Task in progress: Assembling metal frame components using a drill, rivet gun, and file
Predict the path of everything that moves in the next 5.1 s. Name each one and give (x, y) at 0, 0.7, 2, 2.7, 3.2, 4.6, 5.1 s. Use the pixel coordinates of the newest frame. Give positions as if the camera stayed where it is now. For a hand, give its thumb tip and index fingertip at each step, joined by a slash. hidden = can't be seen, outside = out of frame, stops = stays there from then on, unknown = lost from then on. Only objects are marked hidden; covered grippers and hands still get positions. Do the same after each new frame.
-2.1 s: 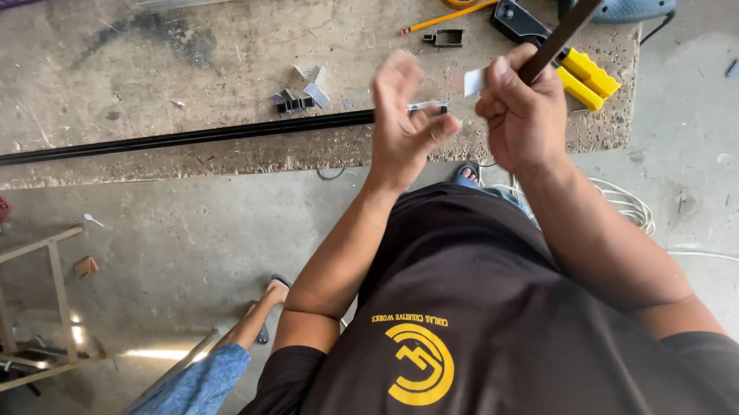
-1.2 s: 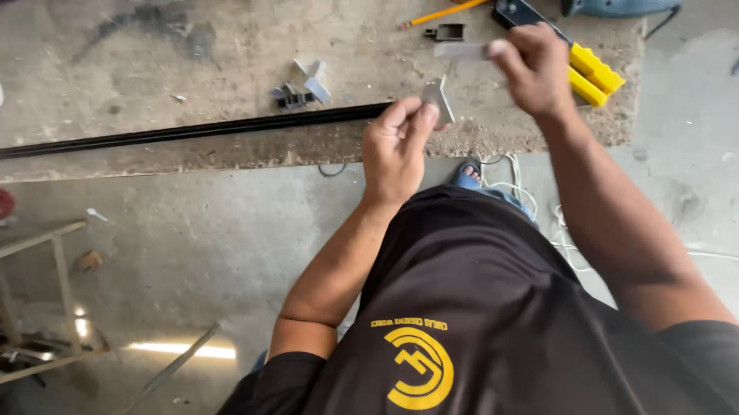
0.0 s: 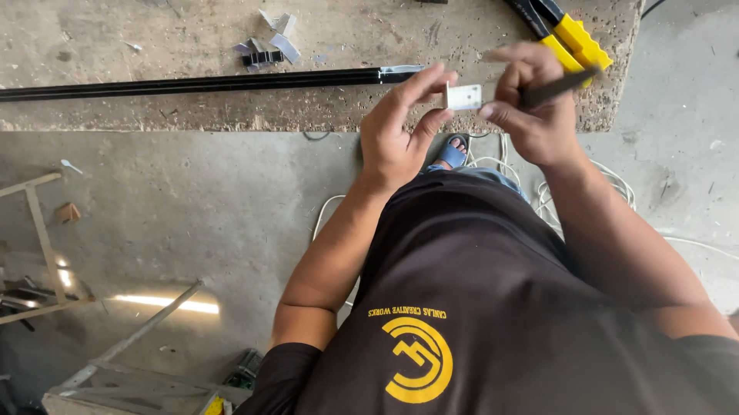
small silver L-shaped bracket: (462, 97) (424, 90) (362, 74) (365, 77) (353, 78) (437, 72) (410, 77)
flat metal file: (557, 88) (449, 87) (411, 79) (402, 72) (393, 72) (493, 60) hidden
left hand: (449, 113)/(439, 80) (428, 111)/(410, 97) (376, 102)/(373, 50) (391, 114)/(401, 58) (379, 101)/(385, 51) (382, 83)/(376, 58) (395, 96)/(397, 77)
right hand: (478, 106)/(494, 69) (480, 132)/(467, 91) (446, 114)/(434, 87) (446, 112)/(418, 83) (442, 109)/(410, 84) (438, 83)/(440, 60) (409, 83)/(412, 63)

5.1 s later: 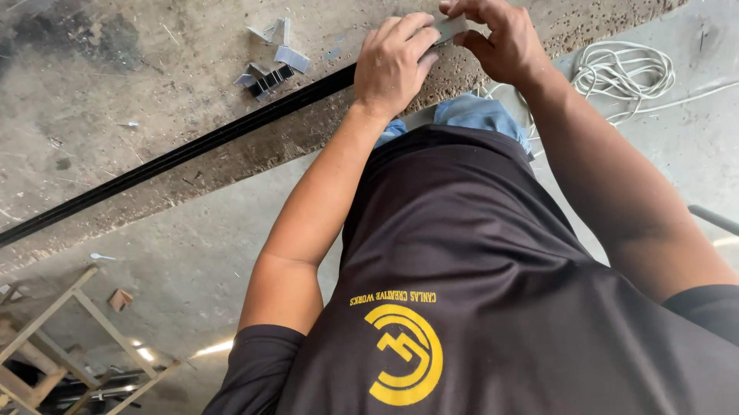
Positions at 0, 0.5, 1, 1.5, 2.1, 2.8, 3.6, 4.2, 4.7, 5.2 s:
long black metal frame rail: (225, 134) (272, 105) (287, 93) (295, 85) (292, 84) (291, 81) (290, 81) (287, 82) (276, 85) (254, 95)
left hand: (432, 58)/(434, 35) (440, 32)/(442, 28) (441, 28)/(445, 22) (443, 25)/(446, 20) (440, 24)/(443, 24) (440, 24)/(443, 25) (439, 25)/(443, 24) (440, 23)/(442, 26) (436, 25)/(438, 29) (433, 26)/(434, 32)
right hand: (452, 36)/(451, 10) (456, 28)/(461, 9) (460, 31)/(463, 9) (454, 33)/(454, 10) (455, 39)/(457, 5) (460, 31)/(458, 10) (460, 26)/(459, 12) (466, 36)/(470, 7) (457, 24)/outside (455, 21)/(457, 0)

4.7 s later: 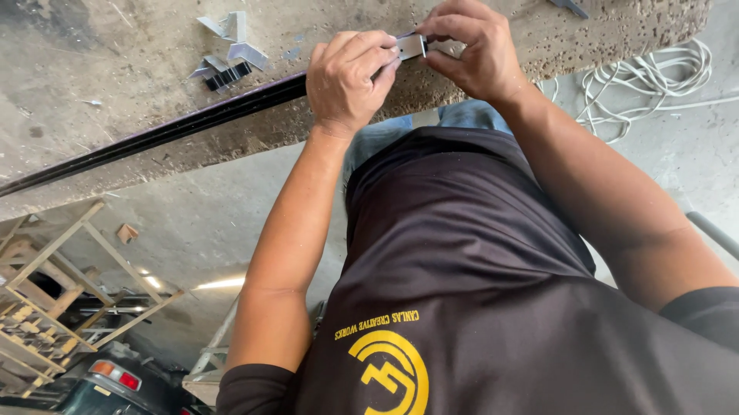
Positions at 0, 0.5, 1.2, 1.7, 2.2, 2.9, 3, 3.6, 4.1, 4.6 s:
long black metal frame rail: (214, 115) (193, 123) (190, 122) (190, 108) (219, 105) (219, 107) (218, 108) stops
right hand: (419, 53)/(419, 30) (416, 50)/(418, 30) (422, 64)/(429, 27) (438, 57)/(445, 28) (448, 45)/(446, 28) (416, 52)/(419, 32) stops

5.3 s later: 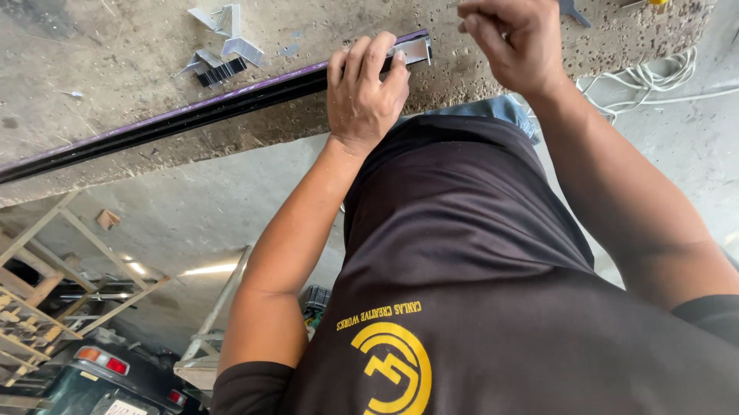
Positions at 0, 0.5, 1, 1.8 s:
small silver L-shaped bracket: (415, 52) (422, 45) (418, 60) (443, 27)
long black metal frame rail: (217, 107) (203, 118) (256, 109) (356, 67)
left hand: (397, 56)/(397, 61) (392, 65)/(392, 54) (412, 88)/(383, 76) (425, 50)/(432, 46)
right hand: (471, 13)/(461, 14) (430, 34)/(429, 39) (419, 50)/(418, 46) (437, 27)/(428, 15)

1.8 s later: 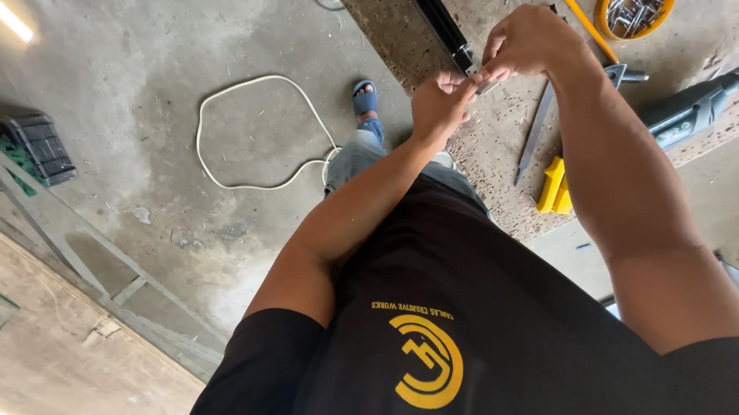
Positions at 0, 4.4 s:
long black metal frame rail: (439, 21) (450, 48)
left hand: (483, 73)/(467, 83) (470, 80)/(430, 39)

